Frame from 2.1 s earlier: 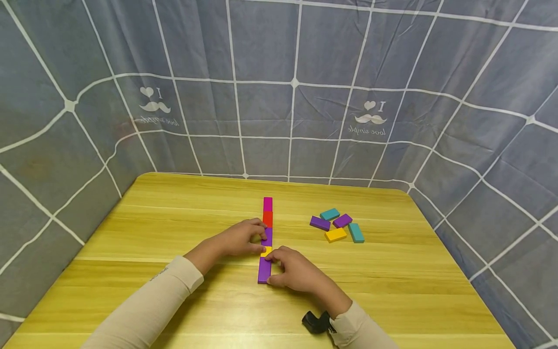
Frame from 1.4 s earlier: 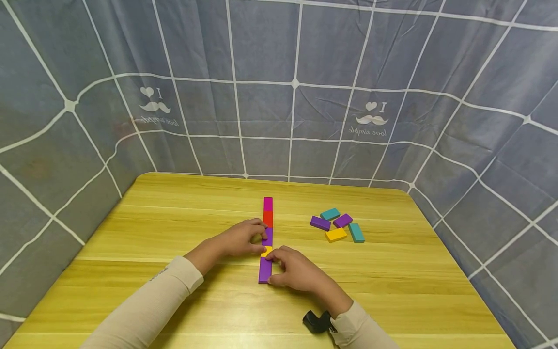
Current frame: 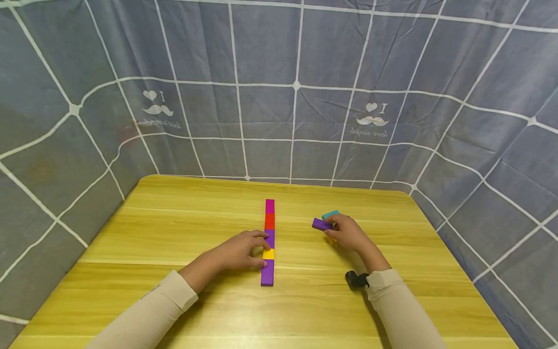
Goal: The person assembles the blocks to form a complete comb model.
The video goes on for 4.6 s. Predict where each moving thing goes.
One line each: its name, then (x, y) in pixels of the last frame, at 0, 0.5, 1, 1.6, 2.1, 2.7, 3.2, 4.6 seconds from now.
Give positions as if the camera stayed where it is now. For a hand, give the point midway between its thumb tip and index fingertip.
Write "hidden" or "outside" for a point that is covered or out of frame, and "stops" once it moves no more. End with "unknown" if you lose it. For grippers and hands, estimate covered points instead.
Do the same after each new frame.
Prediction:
dark purple block: (322, 225) (315, 226) (315, 226) (314, 228) (309, 231) (297, 244) (285, 272) (271, 300)
right hand: (323, 228) (317, 228) (313, 224) (312, 228) (308, 232) (296, 247) (284, 273) (273, 301)

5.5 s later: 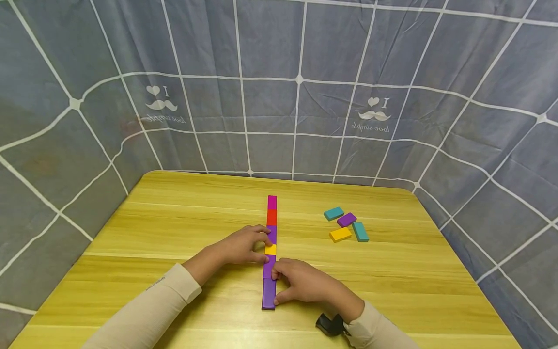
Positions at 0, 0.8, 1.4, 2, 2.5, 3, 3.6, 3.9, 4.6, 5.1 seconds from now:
teal block: (334, 213) (334, 213) (333, 207) (333, 210) (332, 211) (328, 207) (309, 201) (300, 199) (287, 201) (286, 200)
left hand: (267, 255) (272, 240) (274, 221) (271, 222) stops
right hand: (272, 293) (298, 248) (327, 211) (334, 207) (332, 210) (329, 206) (310, 200) (301, 198) (287, 200) (285, 199)

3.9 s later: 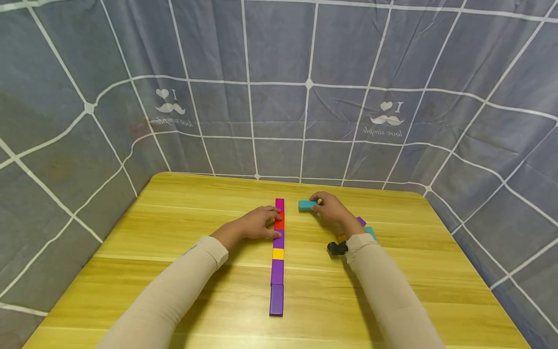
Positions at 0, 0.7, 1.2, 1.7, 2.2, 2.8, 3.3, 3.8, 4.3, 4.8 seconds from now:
teal block: (308, 206) (294, 207) stops
right hand: (308, 204) (294, 205) (293, 205) (310, 202) (344, 206) (354, 220) (354, 220) (352, 219) (350, 220) (345, 221)

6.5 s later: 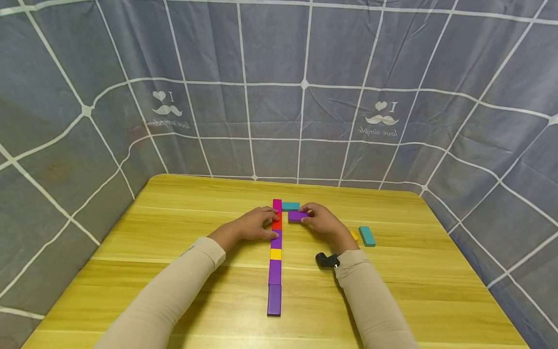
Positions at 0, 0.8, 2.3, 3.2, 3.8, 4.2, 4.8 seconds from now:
right hand: (298, 217) (298, 219) (297, 216) (349, 226) (351, 235) (349, 237) (349, 240)

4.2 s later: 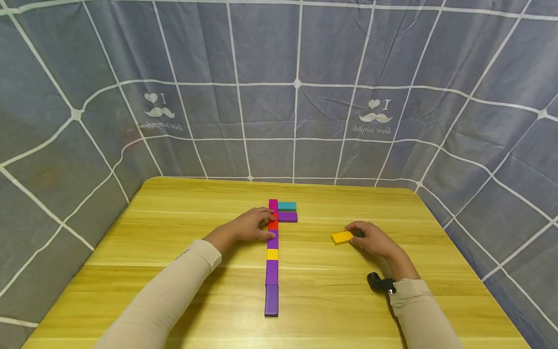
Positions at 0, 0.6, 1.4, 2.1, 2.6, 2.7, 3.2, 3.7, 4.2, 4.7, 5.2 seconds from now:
yellow block: (342, 237) (341, 236) (330, 231) (300, 229) (289, 228) stops
right hand: (345, 235) (345, 238) (335, 231) (304, 230) (293, 229) (292, 229) (291, 230) (291, 230) (315, 223) (361, 222) (366, 227)

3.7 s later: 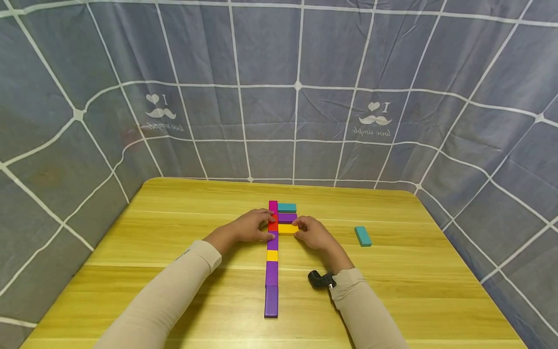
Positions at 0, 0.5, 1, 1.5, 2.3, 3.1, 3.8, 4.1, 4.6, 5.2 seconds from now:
teal block: (363, 236) (363, 236) (363, 236) (363, 235) (359, 234) (353, 234) (334, 232) (323, 229) (306, 235) (296, 243)
right hand: (291, 231) (315, 224) (361, 223) (366, 229) (356, 236) (353, 236) (335, 233) (325, 231) (308, 235) (297, 244)

